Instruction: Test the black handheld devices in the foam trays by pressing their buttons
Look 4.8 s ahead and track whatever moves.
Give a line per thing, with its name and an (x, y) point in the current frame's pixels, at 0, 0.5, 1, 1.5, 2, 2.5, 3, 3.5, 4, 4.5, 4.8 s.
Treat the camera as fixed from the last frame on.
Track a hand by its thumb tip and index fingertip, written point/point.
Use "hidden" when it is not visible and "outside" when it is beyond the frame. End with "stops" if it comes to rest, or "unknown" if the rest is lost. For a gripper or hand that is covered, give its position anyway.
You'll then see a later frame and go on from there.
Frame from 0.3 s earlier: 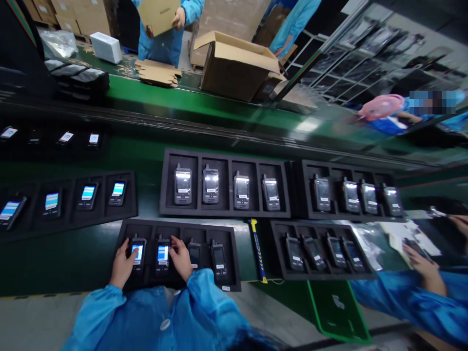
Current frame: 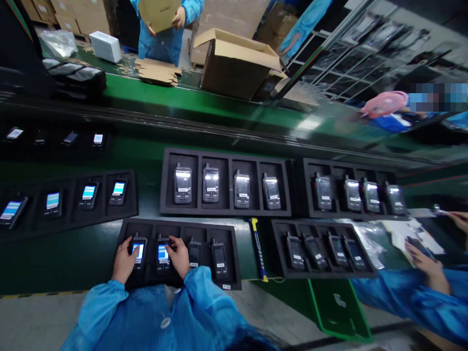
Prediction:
left hand: (137, 246)/(129, 238) (136, 247)/(129, 238) (137, 252)/(129, 240) (156, 260)/(148, 245) (192, 268)/(181, 253) (190, 270)/(179, 255) (190, 270)/(178, 256) (189, 270)/(178, 256) (195, 266)/(177, 250) (193, 253)/(180, 245) (196, 253)/(182, 244)
right hand: (168, 246)/(168, 237) (170, 255)/(169, 237) (169, 254)/(169, 237) (222, 262)/(221, 253) (228, 275)/(222, 260) (225, 274)/(223, 260) (225, 274)/(223, 264) (225, 274)/(222, 264) (227, 272)/(223, 254) (223, 255)/(218, 243) (226, 256)/(219, 242)

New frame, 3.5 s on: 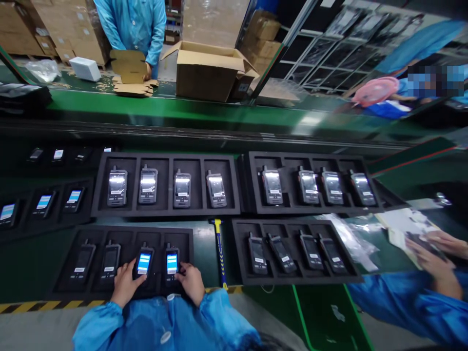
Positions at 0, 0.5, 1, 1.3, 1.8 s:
left hand: (140, 273)/(134, 260) (143, 268)/(132, 252) (142, 255)/(136, 248) (146, 255)/(139, 247) (140, 260)/(138, 247)
right hand: (177, 277)/(177, 266) (178, 274)/(179, 256) (176, 256)/(174, 244) (179, 258)/(175, 243) (176, 264)/(173, 244)

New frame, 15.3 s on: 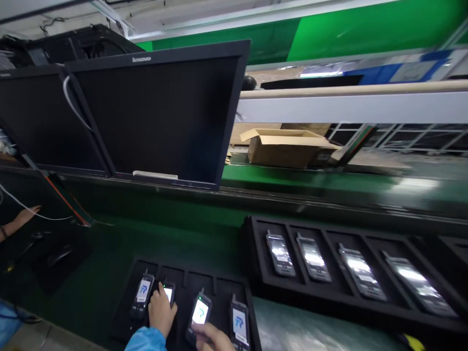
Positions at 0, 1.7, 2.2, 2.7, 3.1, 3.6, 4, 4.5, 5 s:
black handheld radio with screen: (167, 297) (194, 311) (192, 307) (194, 302) (166, 303) (174, 308) stops
black handheld radio with screen: hidden (219, 312) (219, 312) (219, 312) (219, 312) (234, 316) (255, 324) (264, 331) (271, 334)
left hand: (170, 303)/(159, 285) (187, 296)/(175, 278) (187, 298)/(173, 280) (188, 287)/(175, 270) (188, 304)/(180, 284) (206, 287)/(204, 277) (204, 290)/(195, 273) (202, 292)/(192, 273) (202, 296)/(186, 273)

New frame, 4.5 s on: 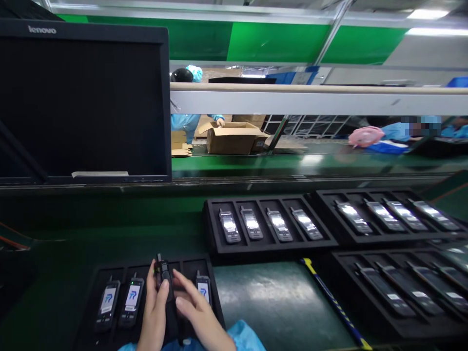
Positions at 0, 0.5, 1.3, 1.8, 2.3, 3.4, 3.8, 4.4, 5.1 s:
black handheld radio with screen: (166, 288) (164, 287) (166, 288) (166, 284) (164, 285) (353, 324) (376, 329) (313, 300) (317, 306)
yellow and blue hammer: (333, 300) (333, 300) (333, 300) (333, 300) (333, 300) (333, 300) (333, 300) (330, 309) (318, 340)
left hand: (161, 276)/(154, 262) (160, 279)/(148, 263) (159, 276)/(146, 263) (158, 278)/(146, 266) (159, 278)/(148, 265) (266, 335)/(255, 317) (305, 326)/(295, 339) (276, 309)/(272, 313) (277, 309)/(274, 315)
right hand: (175, 301)/(172, 273) (168, 313)/(166, 278) (177, 300)/(165, 273) (173, 310)/(166, 276) (173, 313)/(166, 276) (285, 348)/(270, 324) (318, 324)/(310, 321) (342, 326)/(331, 315) (316, 338)/(316, 343)

